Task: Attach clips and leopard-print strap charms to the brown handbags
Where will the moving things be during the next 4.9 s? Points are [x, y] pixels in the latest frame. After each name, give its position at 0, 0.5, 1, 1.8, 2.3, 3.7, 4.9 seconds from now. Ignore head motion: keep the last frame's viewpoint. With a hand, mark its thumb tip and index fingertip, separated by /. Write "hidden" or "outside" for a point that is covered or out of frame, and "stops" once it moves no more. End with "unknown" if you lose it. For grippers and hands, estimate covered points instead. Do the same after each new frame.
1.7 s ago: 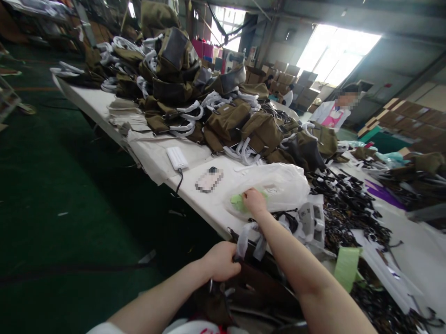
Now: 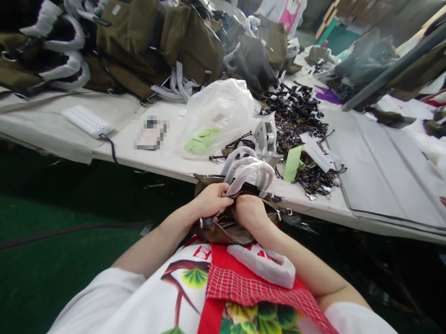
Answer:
brown handbag with white-wrapped handles: [233, 215] [230, 218] [230, 220] [234, 214] [236, 216] [246, 213] [244, 214]
left hand: [234, 204]/[237, 199] [232, 205]/[234, 200] [233, 204]/[235, 201] [229, 200]/[228, 196] [217, 205]/[230, 203] [230, 200]/[232, 205] [228, 203]/[230, 207]
right hand: [235, 204]/[238, 208] [238, 208]/[238, 211] [240, 206]/[235, 208] [217, 214]/[215, 218] [227, 205]/[226, 213] [275, 163]/[270, 170] [307, 165]/[306, 166]

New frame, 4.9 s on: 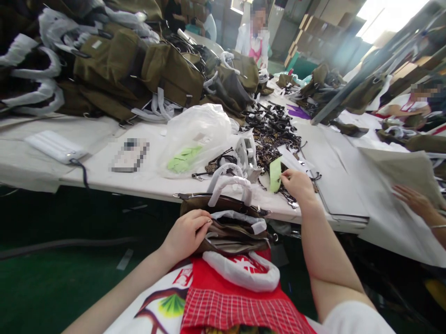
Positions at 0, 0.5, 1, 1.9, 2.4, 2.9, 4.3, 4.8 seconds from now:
brown handbag with white-wrapped handles: [226, 232] [227, 229] [220, 232] [218, 231] stops
right hand: [284, 175]/[283, 177] [248, 208]/[249, 214] [231, 219]/[227, 219] [216, 235]/[220, 246] stops

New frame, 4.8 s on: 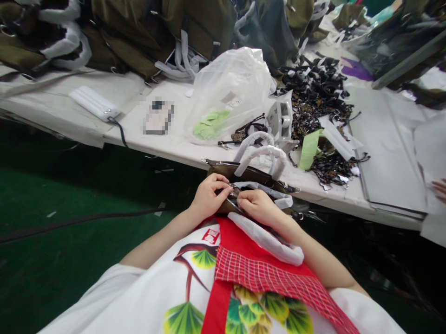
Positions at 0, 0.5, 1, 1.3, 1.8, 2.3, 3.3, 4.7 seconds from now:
brown handbag with white-wrapped handles: [244, 198] [244, 197] [242, 200] [244, 198] [233, 199] stops
left hand: [231, 188]/[232, 193] [231, 189]/[232, 193] [226, 194]/[229, 196] [224, 190]/[223, 195] [225, 161]/[229, 160] [227, 140]/[227, 140] [228, 180]/[234, 173] [236, 183]/[236, 184]
right hand: [240, 201]/[245, 211] [238, 200]/[240, 210] [233, 197]/[232, 203] [236, 198]/[233, 201] [235, 192]/[228, 194] [237, 190]/[229, 190] [240, 182]/[237, 188] [245, 187]/[242, 189]

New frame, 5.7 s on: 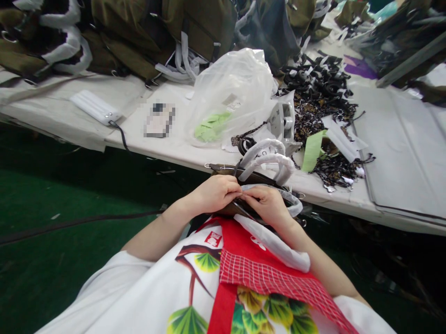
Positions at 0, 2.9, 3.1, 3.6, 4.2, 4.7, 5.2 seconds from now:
brown handbag with white-wrapped handles: [242, 200] [221, 200] [221, 200] [228, 202] [245, 211] [226, 202] [238, 216]
brown handbag with white-wrapped handles: [256, 179] [256, 179] [256, 179] [256, 179] [256, 179] [276, 201] [267, 191]
coiled dark brown strap: hidden [234, 198] [222, 191] [231, 201] hidden hidden hidden
left hand: [240, 194]/[242, 198] [241, 192]/[236, 196] [226, 184]/[224, 190] [228, 184]/[226, 182] [236, 207]/[232, 207] [206, 216]/[211, 214] [235, 204]/[240, 209]
right hand: [242, 197]/[239, 199] [198, 213]/[201, 210] [214, 223]/[214, 212] [242, 223]/[239, 226] [295, 208]/[288, 208] [283, 204]/[281, 205] unknown

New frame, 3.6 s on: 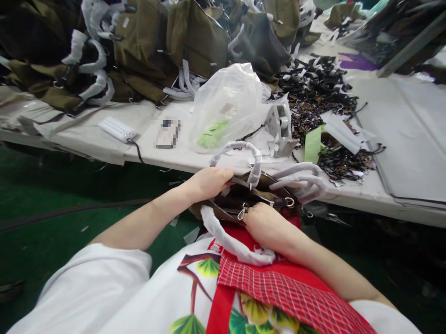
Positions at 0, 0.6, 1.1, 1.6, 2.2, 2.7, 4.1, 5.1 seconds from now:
brown handbag with white-wrapped handles: [230, 199] [245, 205] [228, 200] [238, 211] [248, 195] [256, 193] [248, 192] [260, 195]
brown handbag with white-wrapped handles: [280, 197] [280, 197] [276, 196] [266, 187] [249, 173] stops
leopard-print strap charm: hidden hidden hidden hidden [341, 175] [381, 156] [301, 187] [316, 253]
left hand: [229, 183]/[228, 182] [236, 203]/[234, 204] [209, 213]/[215, 212] [235, 200]/[241, 205] [244, 181]/[244, 178] [262, 181]/[264, 180] [280, 190]/[286, 183] [308, 247]/[307, 252]
right hand: [245, 219]/[243, 224] [293, 200]/[288, 202] [287, 201]/[286, 203] unknown

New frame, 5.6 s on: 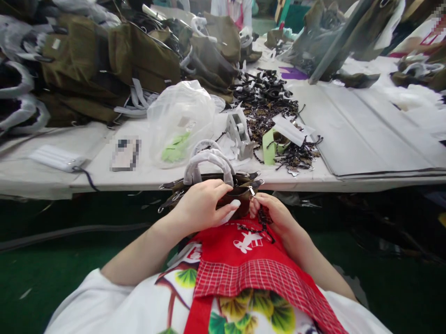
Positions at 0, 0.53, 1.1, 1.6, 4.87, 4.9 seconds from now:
leopard-print strap charm: [263, 216] [261, 215] [247, 217] [244, 212] hidden hidden
left hand: [236, 207]/[234, 195] [238, 203]/[234, 196] [238, 184]/[231, 191] unknown
right hand: [255, 199]/[258, 210] [253, 199]/[256, 208] [237, 202]/[239, 207] [242, 193]/[243, 200] [246, 169]/[252, 178] [247, 164]/[253, 173]

